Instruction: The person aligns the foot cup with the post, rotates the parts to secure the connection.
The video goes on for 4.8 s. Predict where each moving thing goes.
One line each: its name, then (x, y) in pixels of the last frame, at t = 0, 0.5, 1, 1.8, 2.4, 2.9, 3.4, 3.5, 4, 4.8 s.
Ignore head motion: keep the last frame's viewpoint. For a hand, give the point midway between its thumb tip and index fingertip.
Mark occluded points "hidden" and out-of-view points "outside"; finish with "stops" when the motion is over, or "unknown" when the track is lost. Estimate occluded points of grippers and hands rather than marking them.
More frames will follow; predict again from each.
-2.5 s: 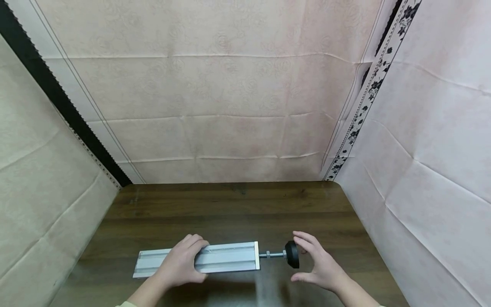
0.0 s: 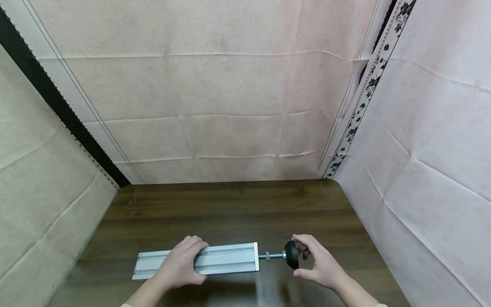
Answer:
silver aluminum post: (198, 260) (200, 262) (200, 262) (198, 261) (197, 256) (196, 251) stops
black foot cup with threaded bolt: (288, 255) (289, 257) (289, 256) (289, 255) (285, 249) (282, 243) stops
left hand: (206, 262) (207, 264) (208, 263) (207, 262) (206, 257) (205, 252) stops
right hand: (291, 255) (290, 261) (289, 258) (287, 254) (283, 248) (281, 241) (281, 240) (281, 240) (283, 241) (283, 244)

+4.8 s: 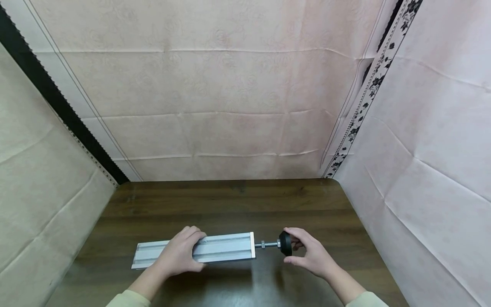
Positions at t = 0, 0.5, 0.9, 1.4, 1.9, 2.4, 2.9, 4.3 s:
silver aluminum post: (195, 250) (195, 249) (195, 249) (199, 251) (203, 249) (201, 252) (201, 257) (203, 260)
black foot cup with threaded bolt: (282, 244) (283, 242) (283, 242) (284, 239) (289, 234) (287, 242) (285, 247) (276, 253)
left hand: (204, 251) (204, 250) (205, 250) (207, 252) (211, 251) (210, 253) (210, 258) (212, 261)
right hand: (283, 245) (283, 241) (284, 240) (285, 236) (288, 238) (287, 241) (283, 246) (296, 254)

